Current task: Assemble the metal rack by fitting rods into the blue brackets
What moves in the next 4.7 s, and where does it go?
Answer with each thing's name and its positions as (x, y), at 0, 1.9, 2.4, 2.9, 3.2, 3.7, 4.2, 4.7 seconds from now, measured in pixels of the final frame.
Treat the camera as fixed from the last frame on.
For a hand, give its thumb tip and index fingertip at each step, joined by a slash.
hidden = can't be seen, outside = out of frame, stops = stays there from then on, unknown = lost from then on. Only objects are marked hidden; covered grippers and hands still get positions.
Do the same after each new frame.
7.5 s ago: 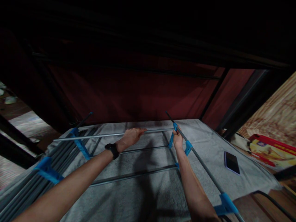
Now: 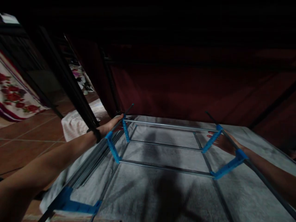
silver metal rod: hidden hidden hidden (135, 112) (133, 133) (143, 136) (169, 144) (172, 146)
right hand: (221, 130)/(210, 134) (172, 199)/(167, 191) (173, 200)/(167, 192) (177, 195)/(170, 191) (181, 189)/(177, 185) (197, 156)/(197, 154) (198, 147)/(201, 148) (189, 148)/(190, 148)

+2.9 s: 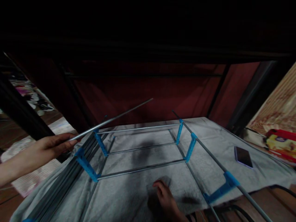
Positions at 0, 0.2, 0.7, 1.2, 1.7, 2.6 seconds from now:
silver metal rod: (104, 123) (104, 143) (117, 144) (145, 146) (150, 147) (150, 143)
left hand: (86, 142)/(83, 143) (101, 148)/(101, 145) (125, 146)/(125, 146) (133, 151)/(140, 149) (132, 152)/(137, 149) (132, 147)/(135, 145)
right hand: (159, 189)/(153, 188) (161, 182)/(157, 180) (168, 149)/(169, 147) (169, 141)/(171, 141) (164, 145)/(165, 144) (163, 140)/(163, 140)

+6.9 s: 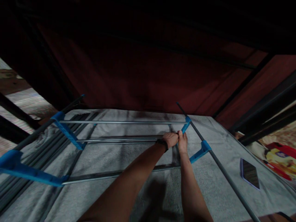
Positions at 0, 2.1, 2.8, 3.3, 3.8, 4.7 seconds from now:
silver metal rod: (127, 139) (130, 144) (136, 150) (140, 155) (138, 155) (134, 154)
left hand: (180, 140)/(179, 141) (83, 144)/(78, 144) (82, 140)/(79, 140) (110, 156)/(116, 148) (116, 152)/(121, 147) (135, 141)/(135, 142)
right hand: (182, 132)/(179, 133) (148, 147)/(145, 145) (143, 154)/(144, 155) (148, 148)/(146, 147) (145, 144)/(143, 144) (176, 144)/(176, 140)

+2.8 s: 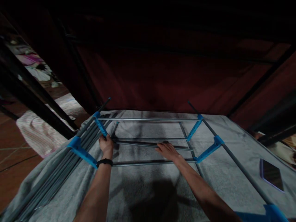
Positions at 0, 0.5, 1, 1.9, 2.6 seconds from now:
silver metal rod: (150, 145) (154, 150) (152, 150) (148, 148) (148, 148)
silver metal rod: (148, 139) (148, 139) (148, 139) (146, 136) (147, 133)
left hand: (107, 135)/(104, 135) (128, 149)/(133, 143) (134, 146)/(138, 142) (149, 137)/(148, 138) (150, 135)/(147, 138)
right hand: (157, 149)/(158, 150) (160, 144)/(158, 143) (157, 140)/(156, 140) (186, 141)/(186, 137) (186, 141)/(187, 135)

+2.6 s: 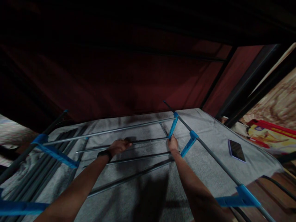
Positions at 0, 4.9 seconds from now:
silver metal rod: (125, 144) (123, 155)
left hand: (131, 145)/(129, 148) (136, 152)/(140, 148)

